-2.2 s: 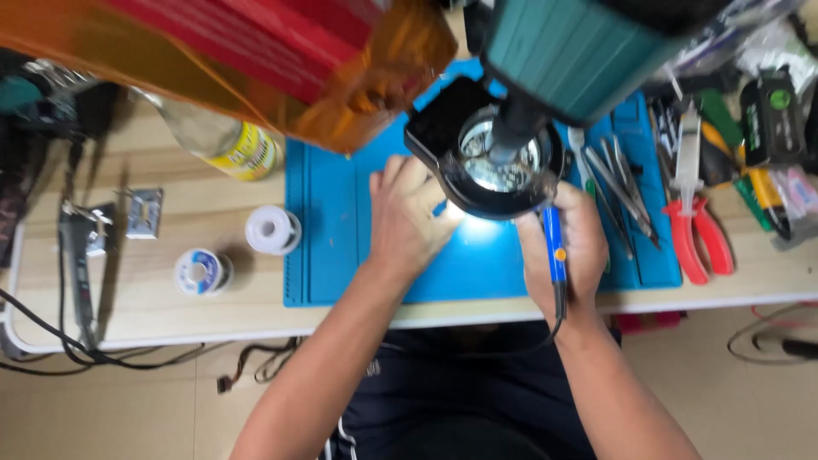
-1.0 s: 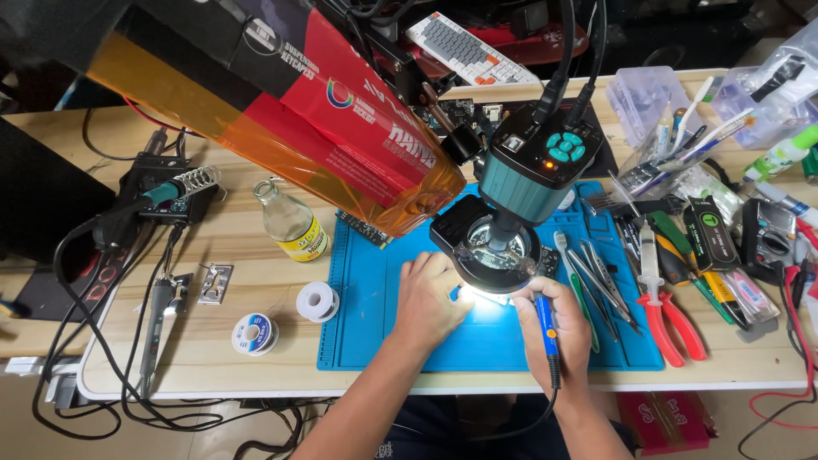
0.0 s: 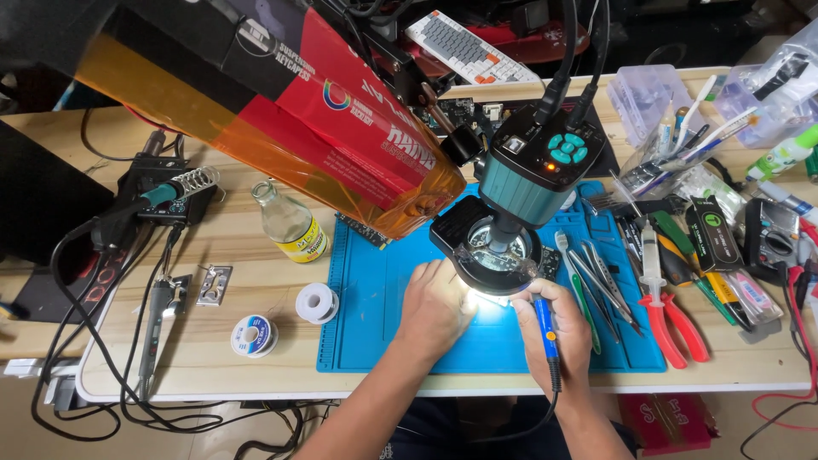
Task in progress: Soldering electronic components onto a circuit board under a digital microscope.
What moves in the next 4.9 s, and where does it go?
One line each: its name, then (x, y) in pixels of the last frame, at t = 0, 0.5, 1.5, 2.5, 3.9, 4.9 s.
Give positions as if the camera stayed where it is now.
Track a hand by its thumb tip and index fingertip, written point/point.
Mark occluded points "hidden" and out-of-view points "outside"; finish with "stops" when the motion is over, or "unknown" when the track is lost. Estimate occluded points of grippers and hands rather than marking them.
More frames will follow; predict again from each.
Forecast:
blue soldering iron: (544, 319) (554, 321) (569, 329) (572, 314) (550, 403) (565, 369)
plain white wire spool: (316, 303) (316, 303) (316, 303) (316, 303) (476, 393) (438, 315)
left hand: (463, 296)/(462, 291) (461, 298)/(457, 297) (458, 300)/(459, 295) (450, 299)/(450, 299) (511, 392)/(498, 394) (451, 299)/(451, 299)
right hand: (517, 303)/(523, 291) (525, 307)/(525, 283) (539, 306)/(529, 290) (550, 293)/(543, 279) (511, 393)/(521, 375) (537, 353)/(534, 331)

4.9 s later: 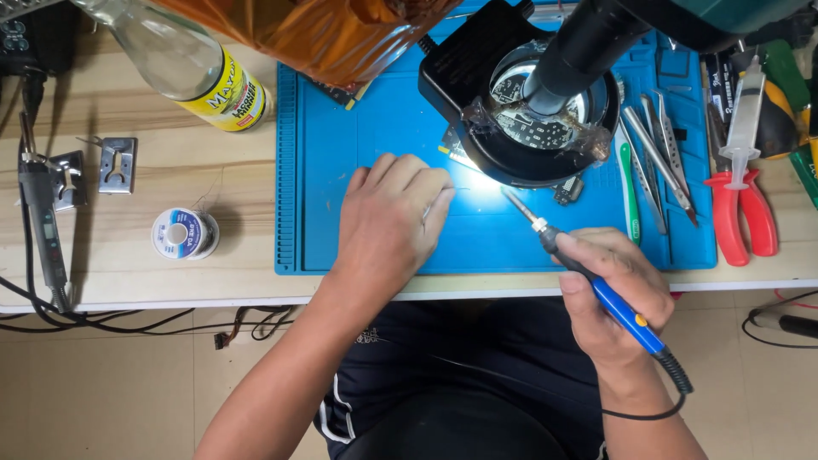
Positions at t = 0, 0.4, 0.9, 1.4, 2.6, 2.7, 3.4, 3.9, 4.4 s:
blue soldering iron: (601, 289) (577, 281) (578, 280) (604, 284) (615, 288) stops
plain white wire spool: (427, 211) (405, 206) (408, 200) hidden (317, 156) stops
left hand: (446, 188)/(446, 188) (433, 187)/(433, 188) (413, 175)/(415, 182) (434, 200)/(433, 178) (450, 160)/(447, 192) (450, 161)/(445, 188) (443, 165)/(445, 202) (446, 178)/(437, 190) (436, 182)/(435, 199)
right hand: (563, 267)/(562, 236) (538, 259)/(552, 244) (537, 259)/(550, 246) (573, 269)/(592, 250) (583, 262)/(604, 245) stops

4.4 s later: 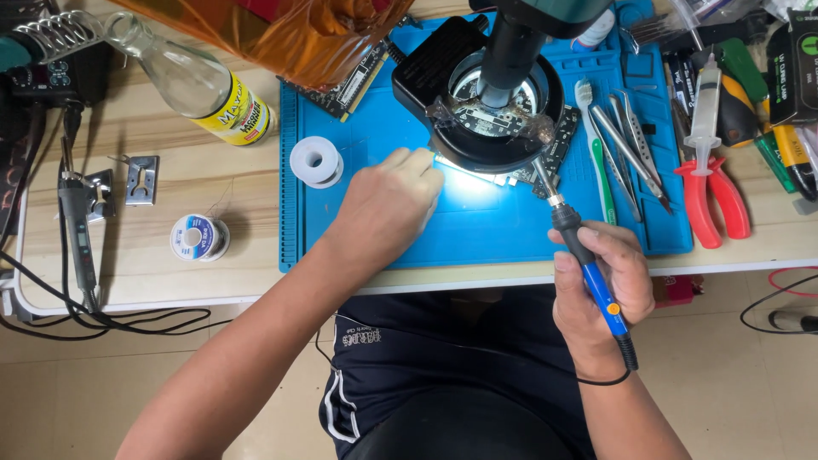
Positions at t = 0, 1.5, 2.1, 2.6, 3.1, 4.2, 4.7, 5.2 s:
blue soldering iron: (592, 271) (590, 271) (591, 272) (588, 272) (588, 272) (535, 210) (541, 218) (545, 217)
left hand: (425, 182)/(424, 197) (435, 174)/(430, 195) (433, 171)/(429, 186) (430, 170)/(439, 187) (436, 172)/(425, 181) (472, 168)/(473, 191) (483, 185)/(485, 198) (473, 181)/(477, 196)
right hand: (559, 248)/(578, 231) (559, 248)/(579, 233) (558, 251)/(580, 233) (557, 250)/(577, 234) (556, 253)/(578, 235) (487, 188)/(509, 170) (498, 184)/(514, 174) (507, 181)/(524, 171)

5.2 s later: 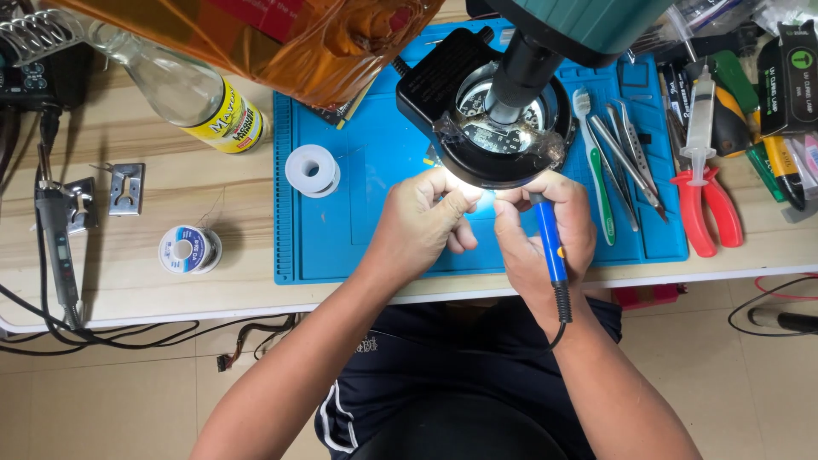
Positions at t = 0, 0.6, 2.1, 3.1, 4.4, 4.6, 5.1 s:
blue soldering iron: (547, 230) (541, 228) (555, 235) (554, 234) (575, 238) stops
plain white wire spool: (312, 170) (312, 170) (312, 170) (312, 170) (312, 170) (312, 170) (360, 202)
left hand: (473, 192)/(477, 207) (478, 197)/(476, 201) (448, 189)/(443, 186) (441, 187)/(439, 196) (432, 179)/(445, 186) (430, 177)/(437, 193) (373, 183)/(361, 147)
right hand: (508, 192)/(526, 183) (501, 197)/(517, 185) (519, 208)/(518, 204) (518, 207)/(520, 199) (538, 212)/(540, 200) stops

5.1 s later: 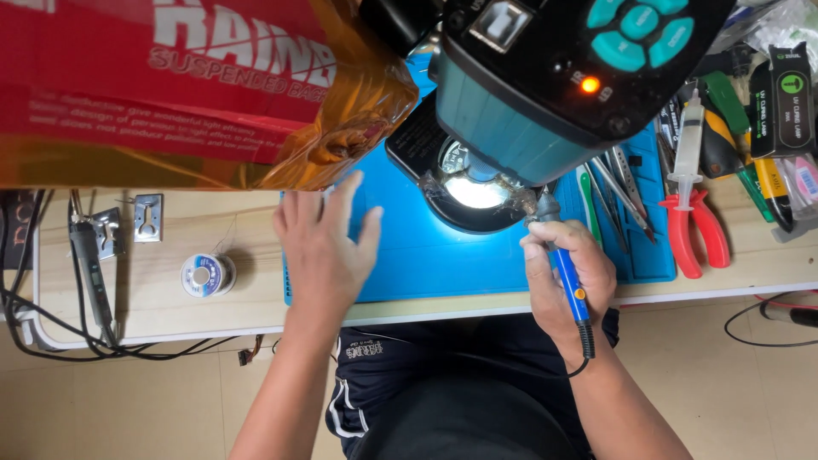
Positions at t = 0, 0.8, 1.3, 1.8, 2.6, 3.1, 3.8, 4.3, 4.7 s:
blue soldering iron: (564, 266) (528, 301) (527, 294) (578, 264) (575, 270) (581, 279) (579, 274) stops
plain white wire spool: (357, 232) (443, 289) (440, 283) (422, 225) (427, 222) stops
left hand: (371, 209)/(358, 179) (473, 285)/(476, 274) (477, 275)/(476, 275) (439, 209)/(438, 218) (441, 211)/(434, 212) (440, 211)/(440, 207) (439, 201)/(444, 202) (434, 204)/(441, 210) (437, 205)/(441, 213)
right hand: (530, 241)/(530, 230) (485, 284)/(488, 265) (488, 274)/(485, 262) (551, 254)/(558, 208) (542, 256)/(544, 240) (549, 255)/(549, 237) (544, 251)/(544, 240) (541, 254)/(543, 240) (537, 254)/(540, 242)

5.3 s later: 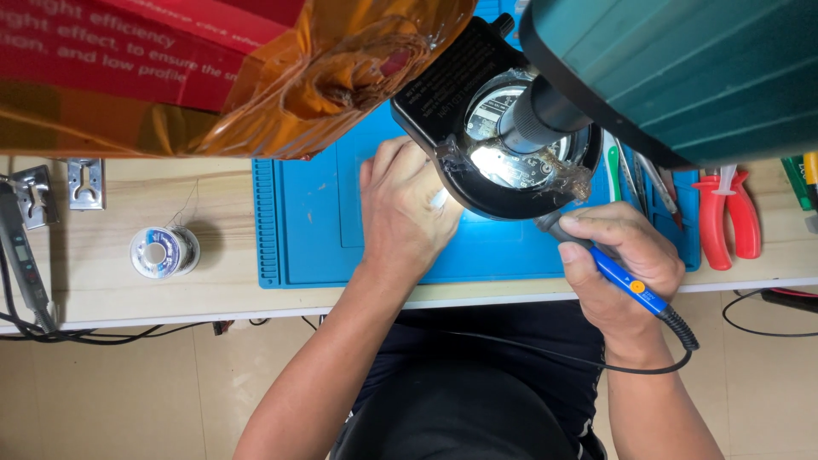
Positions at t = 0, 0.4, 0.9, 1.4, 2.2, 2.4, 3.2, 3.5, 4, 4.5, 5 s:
left hand: (448, 179)/(451, 189) (449, 181)/(450, 191) (447, 180)/(450, 191) (447, 179)/(450, 190) (451, 178)/(453, 184) (454, 178)/(454, 184) (453, 177)/(455, 179) (450, 178)/(453, 187) (451, 179)/(459, 176) stops

